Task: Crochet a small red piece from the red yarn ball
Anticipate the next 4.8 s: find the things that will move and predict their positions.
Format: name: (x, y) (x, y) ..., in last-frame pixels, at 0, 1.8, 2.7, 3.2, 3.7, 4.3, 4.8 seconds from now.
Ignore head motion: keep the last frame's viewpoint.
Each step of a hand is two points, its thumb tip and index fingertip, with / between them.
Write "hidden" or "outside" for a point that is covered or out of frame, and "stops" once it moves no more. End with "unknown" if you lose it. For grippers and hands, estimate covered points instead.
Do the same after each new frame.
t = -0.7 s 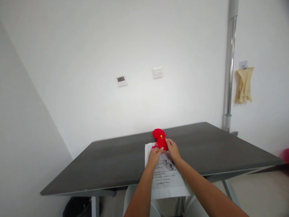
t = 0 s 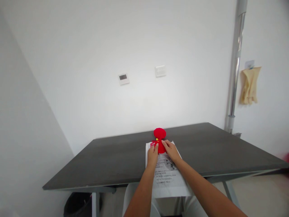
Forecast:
small red crocheted piece with yellow stitch marker: (161, 147) (162, 148) (161, 147) (162, 149) (161, 153) (162, 152) (159, 149)
left hand: (157, 143)/(160, 151) (160, 145)/(160, 156) (165, 149)/(162, 159) (162, 146)/(161, 159) (159, 145)/(161, 149) (158, 143)/(160, 153) (154, 143)/(159, 151)

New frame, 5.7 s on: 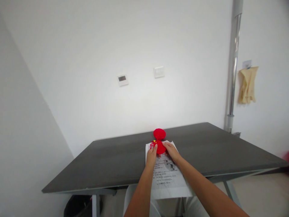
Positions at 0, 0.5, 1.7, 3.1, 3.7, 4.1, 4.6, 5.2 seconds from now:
left hand: (156, 143)/(160, 154) (156, 144)/(158, 151) (157, 143)/(158, 156) (157, 144)/(159, 157) (162, 149)/(161, 153) (158, 147)/(158, 152) (161, 146)/(160, 156) (163, 149)/(163, 159)

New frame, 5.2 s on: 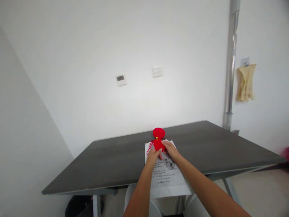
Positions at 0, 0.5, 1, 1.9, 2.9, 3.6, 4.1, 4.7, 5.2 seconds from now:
left hand: (162, 148)/(162, 158) (155, 143)/(158, 154) (155, 143)/(158, 154) (154, 143)/(156, 155) (162, 147)/(159, 157) (164, 150)/(162, 153) (164, 151)/(162, 153) stops

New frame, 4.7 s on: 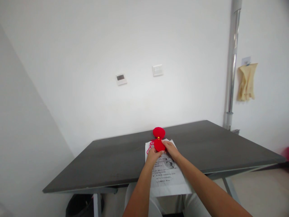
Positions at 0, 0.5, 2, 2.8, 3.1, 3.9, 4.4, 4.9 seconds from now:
small red crocheted piece with yellow stitch marker: (159, 145) (160, 146) (163, 153) (159, 148) (159, 148) (159, 145) stops
left hand: (164, 151)/(163, 151) (164, 153)/(163, 152) (160, 147)/(157, 151) (154, 144)/(156, 146) (154, 143)/(157, 145) (163, 146)/(161, 154) stops

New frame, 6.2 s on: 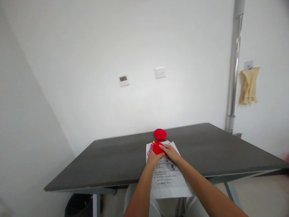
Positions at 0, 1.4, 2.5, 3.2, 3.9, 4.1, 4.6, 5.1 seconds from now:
left hand: (163, 155)/(162, 153) (165, 152)/(162, 155) (163, 151)/(161, 158) (159, 145)/(160, 159) (156, 143)/(160, 158) (154, 143)/(159, 157) (163, 147)/(161, 155) (164, 150)/(161, 153)

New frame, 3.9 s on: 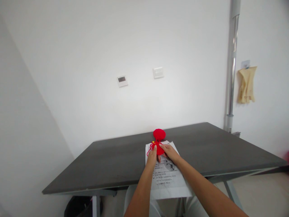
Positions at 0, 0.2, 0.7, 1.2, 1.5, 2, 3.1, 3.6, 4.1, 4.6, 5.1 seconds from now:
left hand: (156, 144)/(159, 159) (154, 143)/(159, 157) (162, 147)/(160, 155) (163, 151)/(161, 153) (163, 151)/(161, 154) (164, 150)/(161, 155) (154, 144)/(157, 150) (155, 144)/(158, 152) (154, 144)/(159, 150) (157, 144)/(160, 153) (157, 144)/(160, 154)
right hand: (159, 144)/(162, 152) (158, 145)/(162, 152) (158, 145)/(161, 153) (160, 143)/(162, 153) (159, 144)/(162, 153) (160, 144)/(162, 153) (161, 142)/(162, 150) (161, 142)/(160, 148) stops

